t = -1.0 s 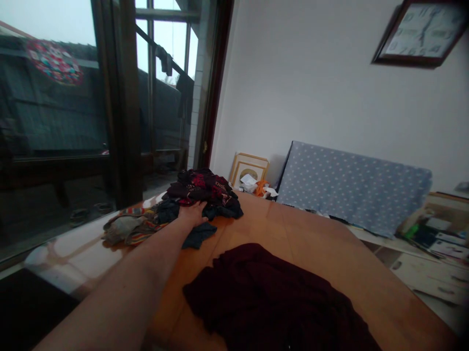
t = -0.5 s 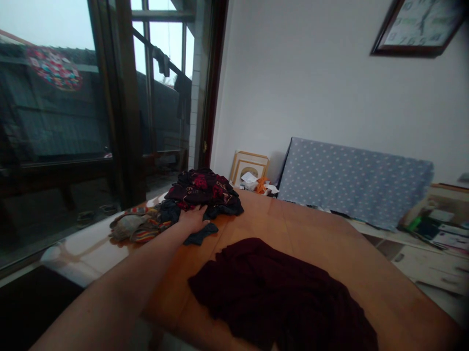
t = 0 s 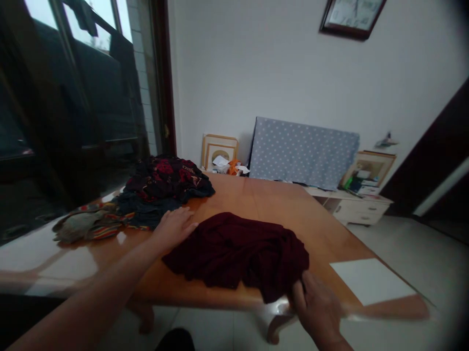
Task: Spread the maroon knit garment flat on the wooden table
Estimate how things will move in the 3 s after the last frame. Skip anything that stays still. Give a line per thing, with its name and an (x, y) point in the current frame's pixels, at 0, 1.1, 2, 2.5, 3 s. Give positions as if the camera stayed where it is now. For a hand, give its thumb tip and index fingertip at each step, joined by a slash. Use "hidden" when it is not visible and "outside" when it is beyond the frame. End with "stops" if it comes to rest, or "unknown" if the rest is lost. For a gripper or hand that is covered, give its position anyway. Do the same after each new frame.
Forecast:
maroon knit garment: (240, 253) (240, 253) (247, 256) (268, 272) (255, 267)
left hand: (196, 225)/(196, 217) (218, 270)/(214, 249) (219, 286)/(220, 277) (193, 226)/(196, 230) (190, 236)/(191, 241)
right hand: (300, 283)/(302, 292) (301, 282)/(301, 282) (289, 291)/(287, 287) (357, 261)/(353, 265) (338, 270)/(332, 267)

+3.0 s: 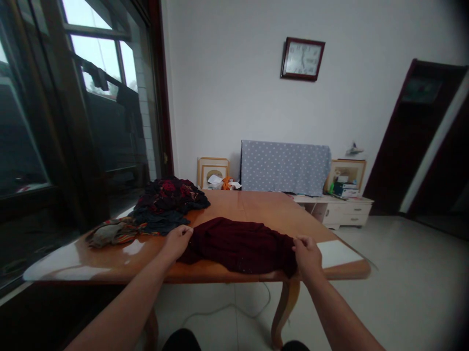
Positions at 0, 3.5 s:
maroon knit garment: (239, 246) (240, 220)
right hand: (293, 241)/(292, 241) (312, 174)/(310, 178)

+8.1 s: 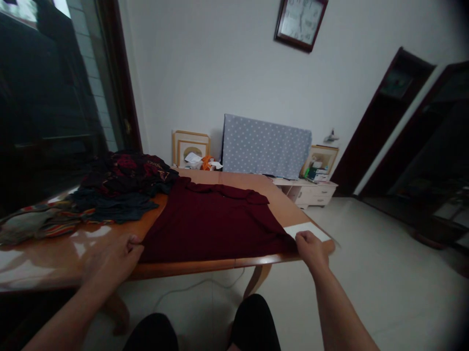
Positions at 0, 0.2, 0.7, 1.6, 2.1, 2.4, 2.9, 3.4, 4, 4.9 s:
maroon knit garment: (216, 222) (218, 222) (216, 223) (215, 221) (214, 221) (217, 224) (218, 227) (222, 230) (222, 230) hidden
right hand: (300, 236)/(297, 236) (292, 239)/(288, 235) (292, 235)/(290, 236) (278, 249)/(274, 247) (279, 250)/(277, 247) (280, 249)/(279, 251) (271, 236)/(271, 234) (276, 245)/(275, 235) (260, 221)/(259, 221) unknown

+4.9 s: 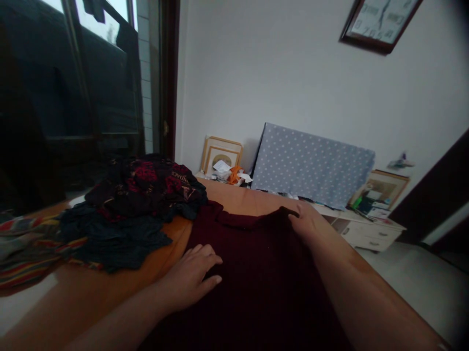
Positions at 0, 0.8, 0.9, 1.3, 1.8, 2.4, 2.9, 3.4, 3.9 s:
maroon knit garment: hidden (248, 278) (247, 278) (248, 275) (243, 268) (250, 273) (246, 273) (237, 279) (241, 285)
left hand: (219, 279)/(224, 267) (217, 279)/(223, 268) (217, 280)/(222, 268) (216, 281)/(222, 268) (216, 283)/(221, 268) (216, 282)/(221, 268) (211, 260)/(214, 251) (190, 233)/(193, 228) (194, 253)/(196, 247)

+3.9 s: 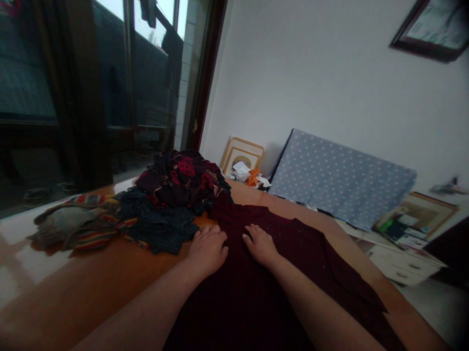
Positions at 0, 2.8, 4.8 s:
maroon knit garment: (260, 283) (260, 283) (293, 288)
left hand: (227, 248)/(227, 243) (259, 245)/(248, 239) (289, 285)/(275, 260)
right hand: (245, 237)/(245, 228) (307, 293)/(307, 272) (401, 274)/(390, 270)

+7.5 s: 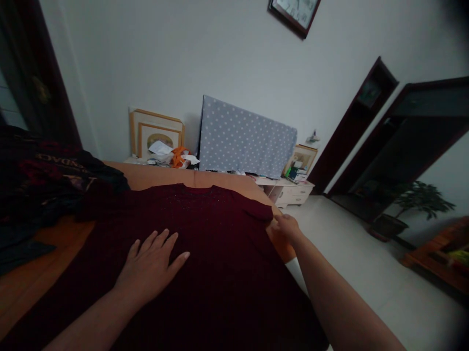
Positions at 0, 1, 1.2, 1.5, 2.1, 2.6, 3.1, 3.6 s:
maroon knit garment: (194, 265) (195, 266) (194, 270) (193, 273) (193, 277) (190, 276) (175, 278) (189, 279)
right hand: (275, 217)/(275, 222) (272, 215)/(271, 216) (269, 224)/(269, 227) (274, 235)/(274, 234) (280, 249)/(282, 247) (286, 260)/(289, 257) (347, 301)/(335, 297) outside/(293, 335)

